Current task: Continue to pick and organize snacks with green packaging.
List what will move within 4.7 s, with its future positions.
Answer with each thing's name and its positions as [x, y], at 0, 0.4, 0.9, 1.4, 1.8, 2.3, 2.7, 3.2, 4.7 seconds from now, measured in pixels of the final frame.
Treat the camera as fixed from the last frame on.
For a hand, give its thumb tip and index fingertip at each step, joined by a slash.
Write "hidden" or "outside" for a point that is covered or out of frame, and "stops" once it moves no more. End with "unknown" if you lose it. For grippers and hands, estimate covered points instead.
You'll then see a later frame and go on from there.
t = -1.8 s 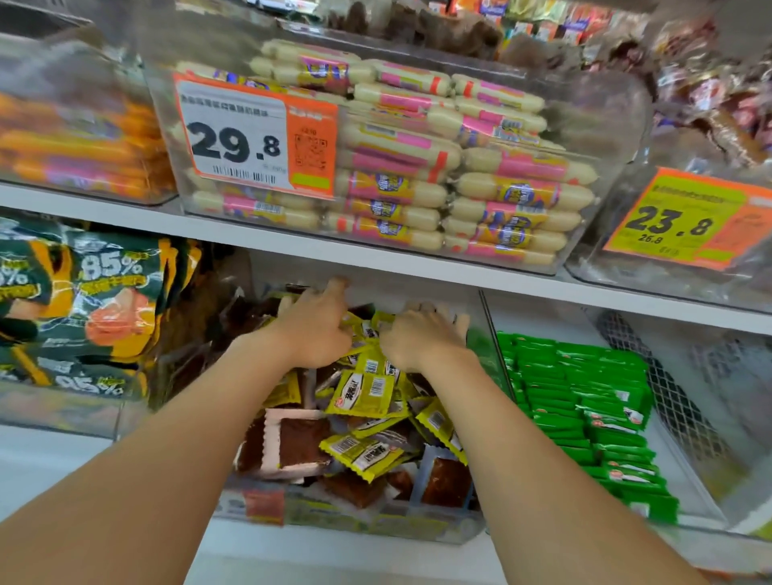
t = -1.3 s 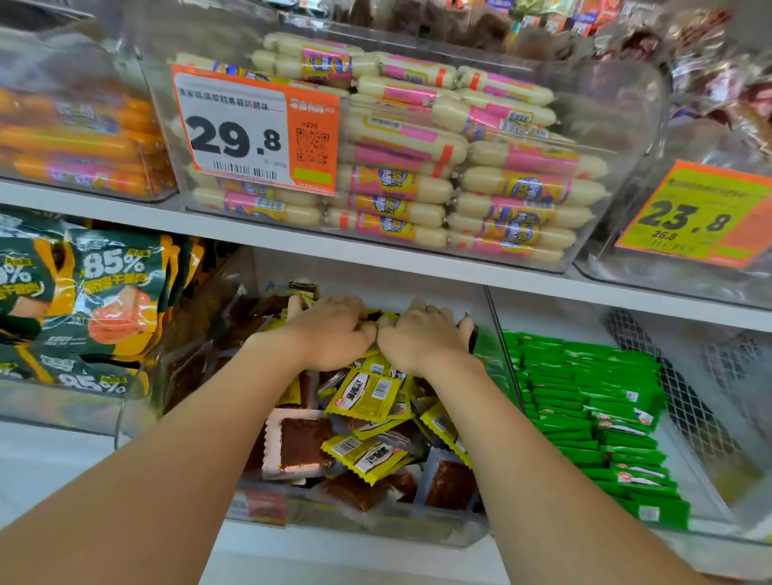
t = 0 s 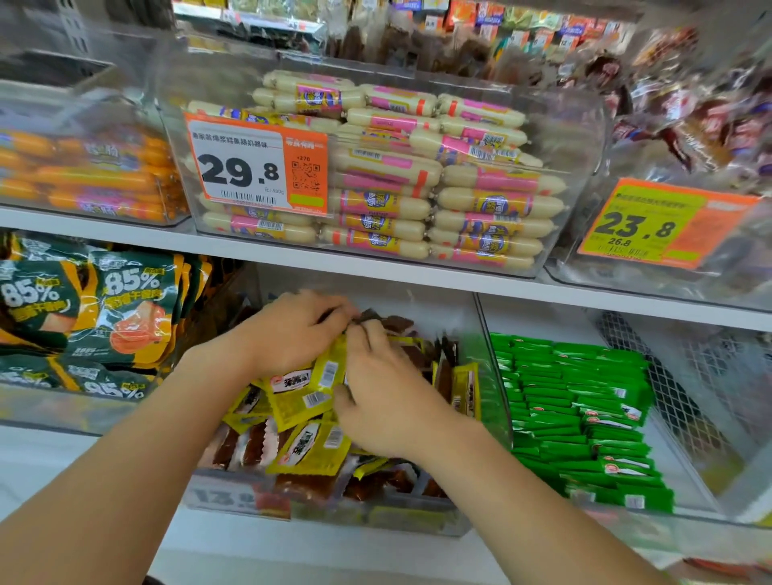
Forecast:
small bunch of green snack packets: hidden hidden hidden hidden hidden [408, 342] hidden hidden [291, 326]
left hand: [354, 307]/[358, 324] [323, 319]/[338, 308] [326, 342]/[295, 336] [338, 372]/[332, 338] [317, 371]/[311, 339] [279, 346]/[313, 343] [342, 348]/[326, 318] [322, 327]/[335, 312] [274, 308]/[272, 319]
right hand: [341, 389]/[348, 345] [352, 371]/[359, 318] [366, 331]/[377, 322] [333, 349]/[344, 324] [344, 366]/[328, 327] [366, 400]/[361, 371] [360, 328]/[413, 373] [340, 360]/[350, 313] [365, 321]/[362, 308]

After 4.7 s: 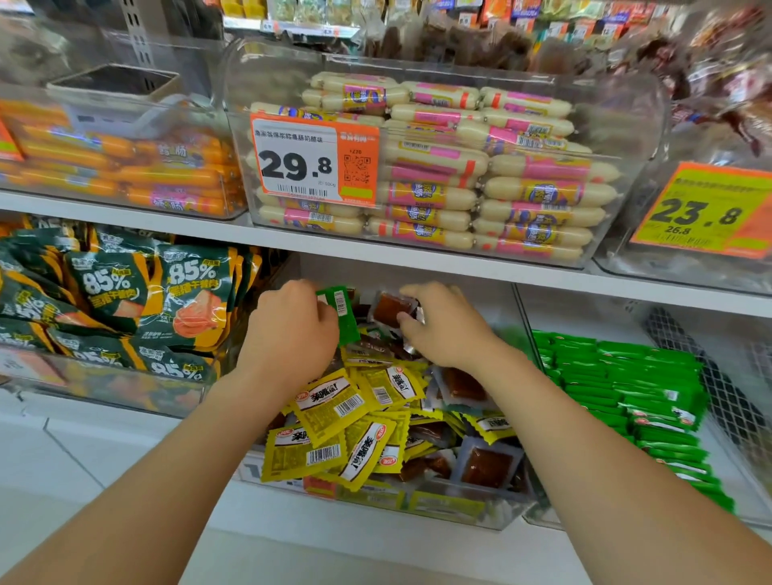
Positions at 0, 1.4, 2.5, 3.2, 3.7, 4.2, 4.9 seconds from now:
small bunch of green snack packets: [339, 314] [352, 319] [415, 319] [716, 392] [678, 400] [685, 415] hidden
left hand: [319, 298]/[316, 309] [352, 308]/[343, 298] [417, 349]/[415, 309] [683, 429]/[688, 413] [693, 460]/[668, 429] [683, 453]/[656, 426] outside
right hand: [404, 313]/[401, 301] [457, 336]/[446, 311] [416, 346]/[412, 312] [708, 408]/[720, 375] [691, 427]/[693, 391] [710, 425]/[711, 386] outside

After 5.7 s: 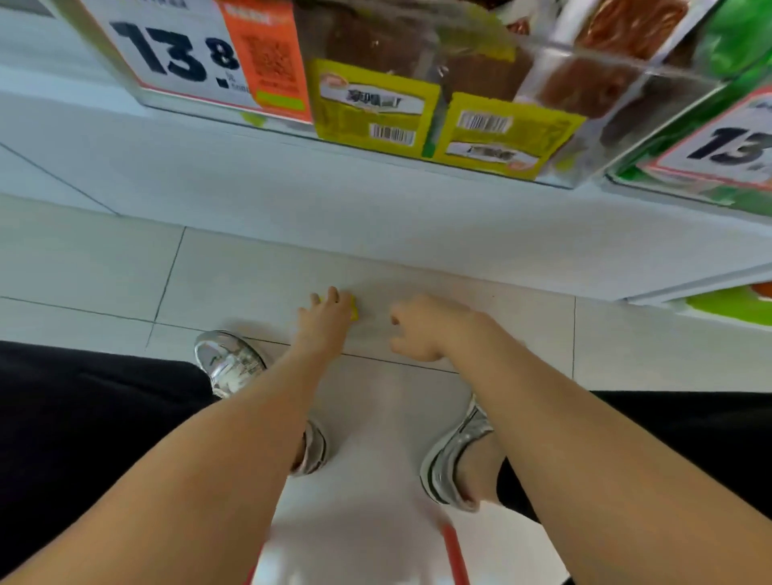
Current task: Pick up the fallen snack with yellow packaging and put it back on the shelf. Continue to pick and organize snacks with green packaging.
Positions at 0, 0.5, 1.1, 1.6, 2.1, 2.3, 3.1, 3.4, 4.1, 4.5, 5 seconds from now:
yellow snack packet: [350, 309] [389, 311] hidden hidden hidden hidden hidden hidden hidden hidden hidden
left hand: [333, 333]/[337, 304] [382, 319]/[386, 320] unknown
right hand: [393, 340]/[401, 326] [401, 351]/[415, 303] outside outside outside outside outside outside outside outside outside

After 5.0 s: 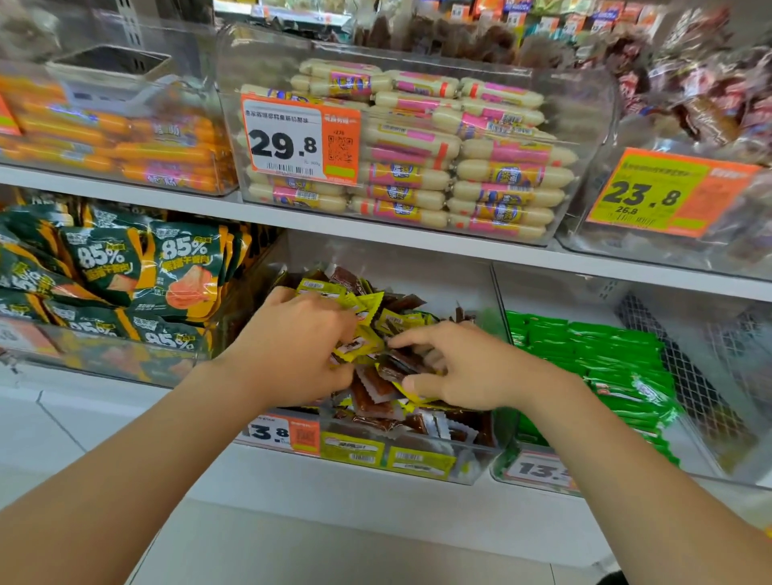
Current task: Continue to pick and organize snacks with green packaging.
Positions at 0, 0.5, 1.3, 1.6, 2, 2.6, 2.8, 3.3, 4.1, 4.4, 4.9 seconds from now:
bunch of green snack packets: hidden hidden hidden [455, 324] [456, 314] [406, 342] [363, 339] [344, 312] hidden hidden hidden
left hand: [356, 357]/[344, 339] [336, 331]/[343, 310] [370, 372]/[388, 357] [361, 356]/[364, 347] [308, 314]/[320, 289] [330, 315]/[323, 289] [308, 318]/[325, 295] [330, 339]/[332, 278] [305, 312]/[299, 287] [341, 321]/[324, 300] [316, 317]/[320, 288]
right hand: [403, 380]/[387, 338] [410, 375]/[395, 334] [419, 374]/[415, 350] [426, 326]/[435, 315] [446, 288]/[458, 291] [414, 338]/[426, 335] [377, 323]/[365, 332] [331, 337]/[366, 296] [386, 295]/[385, 289] [429, 303]/[434, 306] [348, 321]/[366, 314]

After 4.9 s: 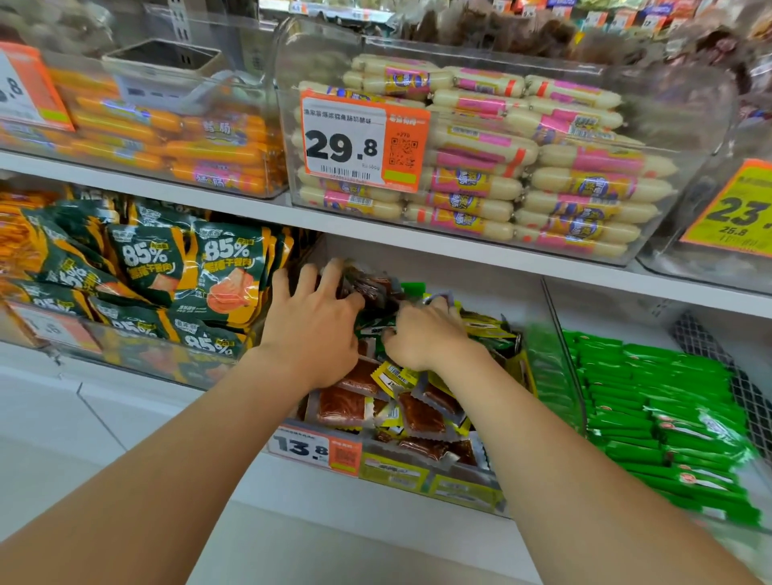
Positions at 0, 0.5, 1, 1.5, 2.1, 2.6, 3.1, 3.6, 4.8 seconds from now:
bunch of green snack packets: hidden [383, 314] [421, 320] [395, 338] [433, 335] [417, 323] [410, 329] [405, 326] [477, 307]
left hand: [356, 328]/[360, 295] [356, 319]/[362, 295] [422, 326]/[426, 284] [379, 327]/[396, 298] [414, 308]/[428, 295] [409, 318]/[416, 275] [395, 315]/[395, 280] [391, 310]/[392, 278] [450, 290]/[475, 293]
right hand: [387, 332]/[404, 324] [372, 337]/[388, 285] [424, 324]/[411, 301] [441, 369]/[473, 356] [452, 328]/[449, 323] [424, 332]/[411, 334] [481, 350]/[489, 328] [503, 334]/[484, 302] [470, 342]/[486, 273]

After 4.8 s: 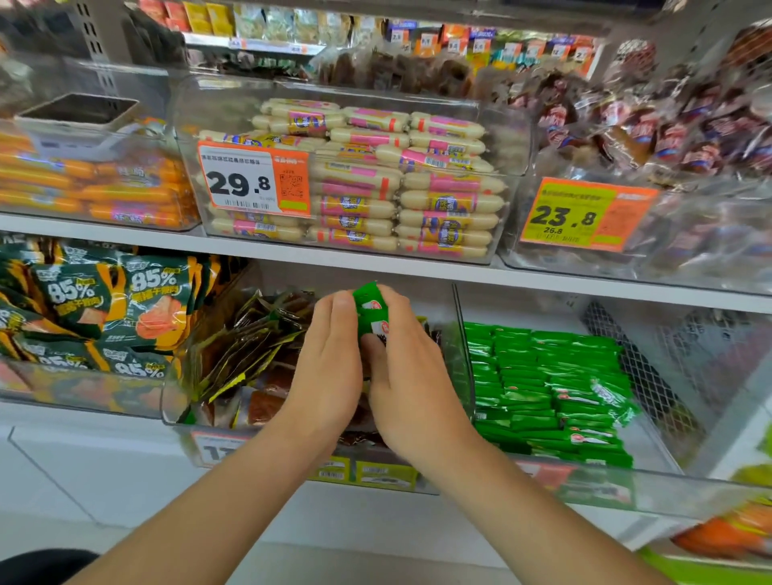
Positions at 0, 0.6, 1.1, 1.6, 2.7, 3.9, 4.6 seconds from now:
bunch of green snack packets: [370, 309] [478, 322] [486, 326] [457, 347] [568, 348] [602, 389] hidden
left hand: [345, 296]/[371, 297] [468, 351]/[479, 305] [499, 338]/[478, 281] [473, 331]/[460, 310] [575, 374]/[549, 315] [583, 431]/[568, 436] [380, 400]/[361, 363]
right hand: [366, 338]/[375, 279] [485, 344]/[480, 305] [490, 378]/[501, 296] [494, 356]/[486, 354] [562, 354]/[569, 319] [621, 425]/[619, 393] [451, 372]/[427, 357]

